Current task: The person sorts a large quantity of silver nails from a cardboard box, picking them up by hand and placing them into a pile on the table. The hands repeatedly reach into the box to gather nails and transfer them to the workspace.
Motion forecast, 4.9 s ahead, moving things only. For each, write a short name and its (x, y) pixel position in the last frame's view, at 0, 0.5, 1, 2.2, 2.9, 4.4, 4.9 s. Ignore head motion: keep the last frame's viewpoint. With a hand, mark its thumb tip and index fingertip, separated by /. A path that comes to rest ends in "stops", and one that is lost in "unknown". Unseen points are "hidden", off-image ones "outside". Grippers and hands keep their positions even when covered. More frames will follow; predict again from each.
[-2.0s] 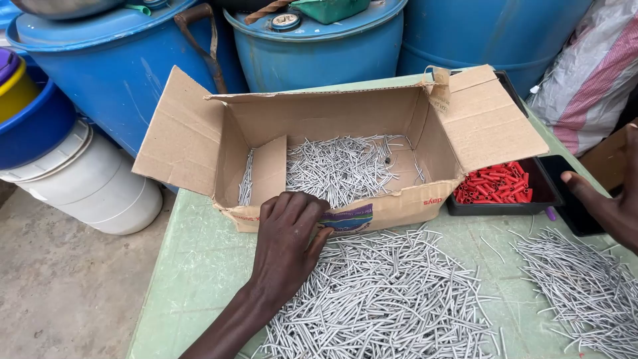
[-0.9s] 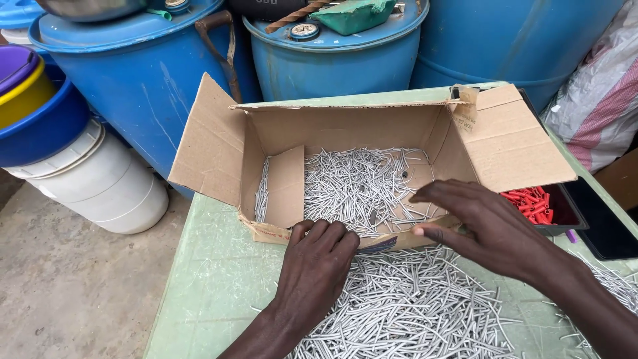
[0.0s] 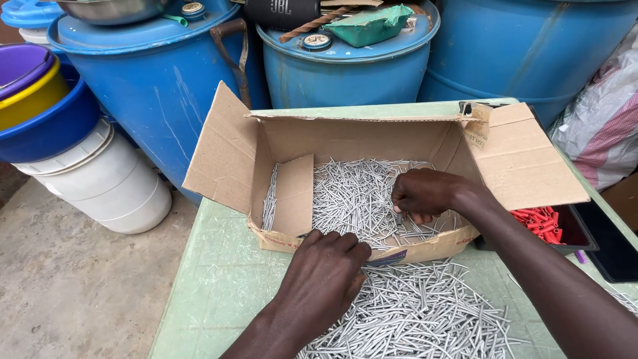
handful of silver nails: hidden hidden hidden (336, 167) (352, 169) (344, 184) (341, 182)
long bent silver nail: hidden hidden hidden (369, 169) (384, 153) (355, 158) (356, 149)
left hand: (358, 277)/(360, 266) (383, 252)/(341, 263) (359, 205)/(357, 188) (339, 174)/(349, 181) (354, 172)/(362, 171) (350, 156)/(362, 159) (352, 162)/(365, 160)
right hand: (401, 209)/(409, 223) (380, 209)/(403, 208) (387, 195)/(377, 199) (368, 180)/(368, 183) (378, 160)/(373, 157) (357, 132)/(357, 135) (389, 152)/(383, 157)

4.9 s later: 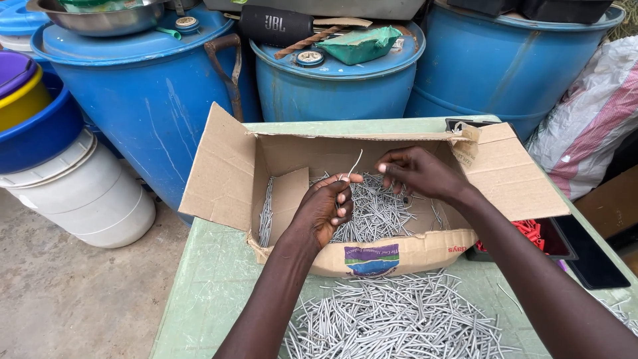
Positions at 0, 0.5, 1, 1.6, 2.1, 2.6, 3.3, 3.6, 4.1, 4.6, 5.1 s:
handful of silver nails: (339, 199) (341, 204) (340, 203) (331, 193) (330, 194) (333, 195) (334, 196) (325, 195) stops
long bent silver nail: (353, 168) (350, 172) (343, 174) (330, 171) hidden hidden hidden hidden hidden hidden hidden
left hand: (350, 180)/(362, 178) (347, 185)/(358, 181) (348, 185)/(355, 183) (321, 166)/(339, 174) (331, 171)/(340, 179) (336, 173)/(347, 180) (327, 171)/(341, 175) (323, 168)/(332, 181) (326, 174)/(335, 179) (330, 177)/(338, 178) (320, 172)/(333, 181)
right hand: (385, 171)/(379, 175) (404, 210)/(405, 208) (406, 191)/(398, 191) (365, 176)/(361, 169) (398, 213)/(401, 209) (407, 195)/(406, 201) (376, 179)/(366, 168) (389, 190)/(380, 191) (384, 187)/(383, 191) (383, 179)/(382, 181) (371, 177)/(372, 182)

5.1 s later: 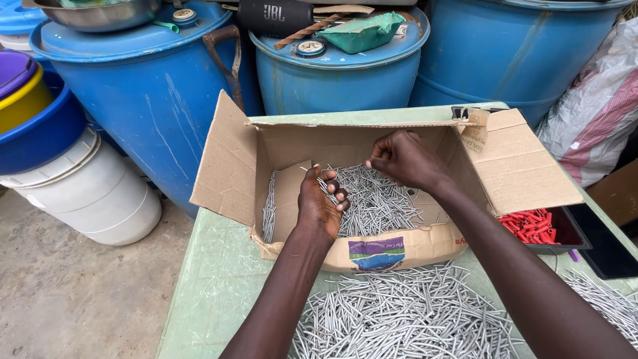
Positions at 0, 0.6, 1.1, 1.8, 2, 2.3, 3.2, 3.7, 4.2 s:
handful of silver nails: (327, 188) (328, 190) (331, 193) (330, 189) (326, 192) (314, 191) (316, 192) (323, 192) (332, 190)
left hand: (318, 167)/(332, 176) (329, 169)/(336, 176) (328, 170)/(339, 174) (314, 163)/(343, 162) (307, 169)/(324, 174) (307, 165)/(316, 178) (312, 173)/(317, 171) (321, 171)/(328, 171) (314, 165)/(338, 169)
right hand: (371, 171)/(372, 176) (385, 198)/(385, 203) (381, 173)/(377, 179) (340, 182)/(332, 174) (364, 165)/(358, 166) (359, 178)/(356, 181) (360, 203)/(360, 196) (356, 187)/(356, 189) (331, 183)/(330, 184)

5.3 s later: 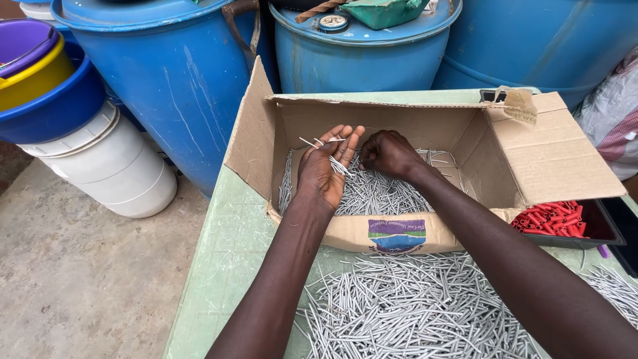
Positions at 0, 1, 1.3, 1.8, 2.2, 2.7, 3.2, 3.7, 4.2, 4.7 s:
handful of silver nails: (337, 163) (334, 165) (333, 165) (335, 170) (339, 173) (334, 169) (322, 165) (326, 166) (356, 166) (364, 161)
left hand: (338, 144)/(344, 128) (332, 137)/(340, 137) (325, 140)/(341, 139) (317, 143)/(347, 139) (316, 147)/(346, 146) (304, 146)/(331, 144) (306, 133)/(324, 150) (316, 140)/(335, 149) (376, 152)/(386, 151) (386, 154)/(394, 157)
right hand: (363, 168)/(360, 166) (388, 163)/(385, 167) (386, 146)/(385, 147) (361, 135)/(359, 140) (354, 134)/(348, 139) (344, 126)/(340, 125) (366, 155)/(363, 160) (361, 162)/(363, 166) (388, 122)/(384, 123) (370, 132)/(364, 134)

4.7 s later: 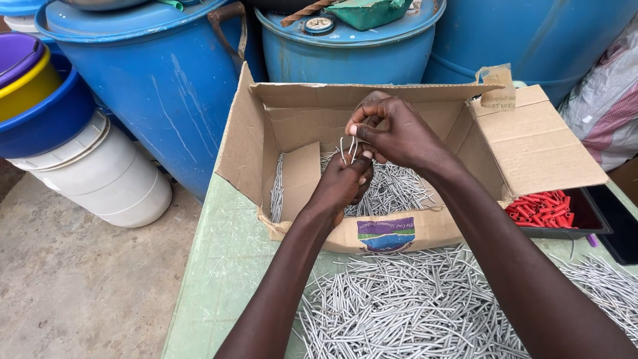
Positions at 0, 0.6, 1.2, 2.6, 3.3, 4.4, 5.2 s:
handful of silver nails: (350, 162) (342, 170) (348, 175) (357, 173) (377, 175) (365, 172) (388, 176)
long bent silver nail: hidden hidden (325, 148) (386, 138) (396, 132) hidden (405, 134)
left hand: (371, 154)/(379, 156) (346, 138)/(356, 149) (361, 147)/(365, 152) (374, 142)/(388, 156) (394, 146)/(406, 166) (397, 165)/(374, 190) (398, 134)/(411, 160)
right hand: (353, 133)/(347, 135) (351, 146)/(344, 142) (323, 147)/(316, 148) (395, 134)/(396, 139) (403, 137)/(397, 141) (416, 168)/(410, 168) (417, 125)/(403, 134)

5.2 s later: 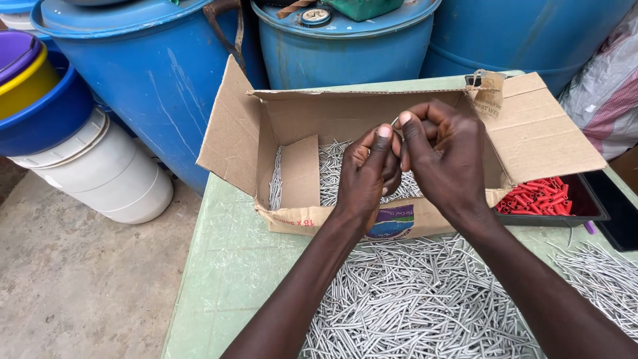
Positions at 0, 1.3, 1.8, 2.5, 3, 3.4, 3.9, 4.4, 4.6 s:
handful of silver nails: (379, 165) hidden (368, 156) (362, 163) (373, 189) (348, 170) (381, 181) (352, 153) (370, 159)
long bent silver nail: (395, 123) hidden (408, 151) (395, 148) (410, 178) hidden hidden hidden hidden
left hand: (388, 123)/(402, 148) (369, 161)/(385, 160) (396, 145)/(401, 166) (389, 153)/(392, 169) (397, 171)/(402, 195) (356, 140)/(372, 148) (389, 134)/(403, 155) (332, 118)/(358, 117) (354, 120)/(370, 118)
right hand: (406, 113)/(393, 123) (407, 159)/(409, 169) (417, 152)/(406, 162) (406, 153)/(401, 162) (415, 182)/(407, 188) (412, 148)/(405, 145) (390, 131)/(382, 123) (403, 143)/(395, 139) (388, 137)/(378, 145)

